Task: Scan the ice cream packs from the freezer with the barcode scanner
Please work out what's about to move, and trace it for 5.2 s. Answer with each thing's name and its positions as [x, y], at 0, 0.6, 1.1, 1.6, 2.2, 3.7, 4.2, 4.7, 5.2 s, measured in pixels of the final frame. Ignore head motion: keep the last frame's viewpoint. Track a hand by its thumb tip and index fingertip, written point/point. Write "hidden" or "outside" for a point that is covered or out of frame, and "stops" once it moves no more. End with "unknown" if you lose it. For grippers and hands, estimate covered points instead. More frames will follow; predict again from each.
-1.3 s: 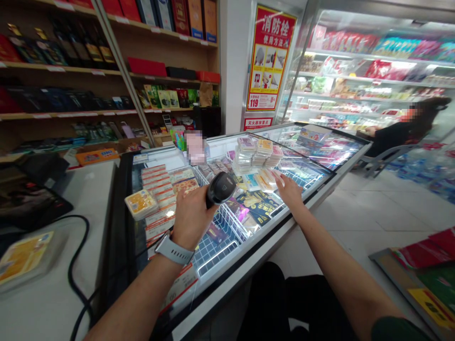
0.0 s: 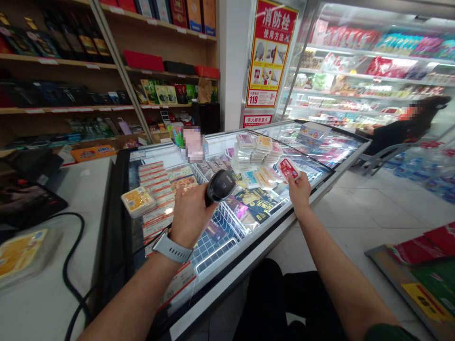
black barcode scanner: [220, 187] [221, 186] [221, 186] [221, 186] [221, 187] [224, 190] [222, 196] [227, 177] [223, 165]
red-label ice cream pack: [288, 170] [278, 175] [277, 176] [276, 173] [262, 191] [256, 188] [253, 176] [257, 150] [257, 124]
left hand: [218, 198]/[215, 190] [218, 199]/[215, 189] [218, 198]/[214, 191] [218, 199]/[214, 193] [219, 199]/[213, 195] [221, 203]/[218, 198] [211, 205]/[217, 192] [219, 183]/[223, 178] [214, 171]/[221, 168]
right hand: [291, 175]/[292, 174] [287, 179]/[283, 173] [284, 181]/[281, 172] [281, 179]/[289, 166] [269, 185]/[266, 173] [266, 193]/[267, 189] [267, 191]/[267, 189] [271, 167]/[268, 171] [272, 148]/[273, 157]

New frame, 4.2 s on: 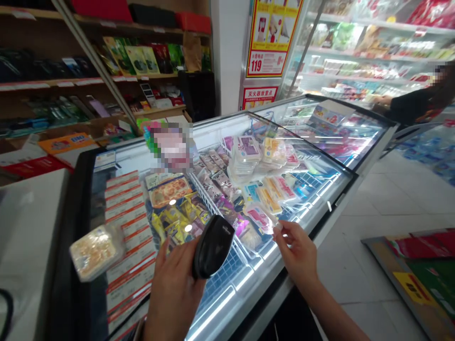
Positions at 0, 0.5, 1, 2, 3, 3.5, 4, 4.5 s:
black barcode scanner: [213, 246] [218, 240] [203, 286] outside outside [160, 291] [170, 279] [172, 284]
red-label ice cream pack: [259, 219] [264, 208] [264, 201] [247, 231] [240, 217] [233, 205] [228, 203] [229, 206]
left hand: [198, 264]/[206, 241] [204, 261]/[212, 241] [175, 338]/[199, 290] outside outside outside/[130, 327] [136, 340]/[144, 304] outside/[148, 302]
right hand: [277, 232]/[276, 225] [289, 216]/[282, 213] [301, 212]/[297, 210] [278, 250]/[277, 236] [270, 236]/[270, 224] [261, 222]/[260, 211] [257, 218]/[256, 209] [256, 220]/[255, 210]

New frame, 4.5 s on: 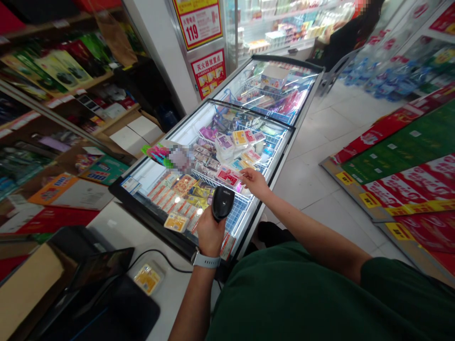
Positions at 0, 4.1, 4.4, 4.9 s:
red-label ice cream pack: [228, 177] [170, 224] stops

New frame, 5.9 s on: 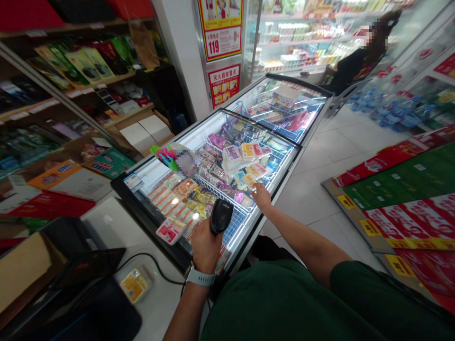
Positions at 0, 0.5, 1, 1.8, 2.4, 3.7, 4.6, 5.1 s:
yellow-label ice cream pack: [250, 177] [253, 178] [257, 182] [257, 187] [253, 186] [256, 192] [242, 179] [236, 179]
right hand: [252, 191]/[253, 186] [257, 188]/[257, 184] [263, 185]/[264, 183] [264, 186]/[263, 184] [254, 185]/[256, 180] [266, 198]/[264, 196] [252, 183]/[251, 181] [246, 181]/[245, 179]

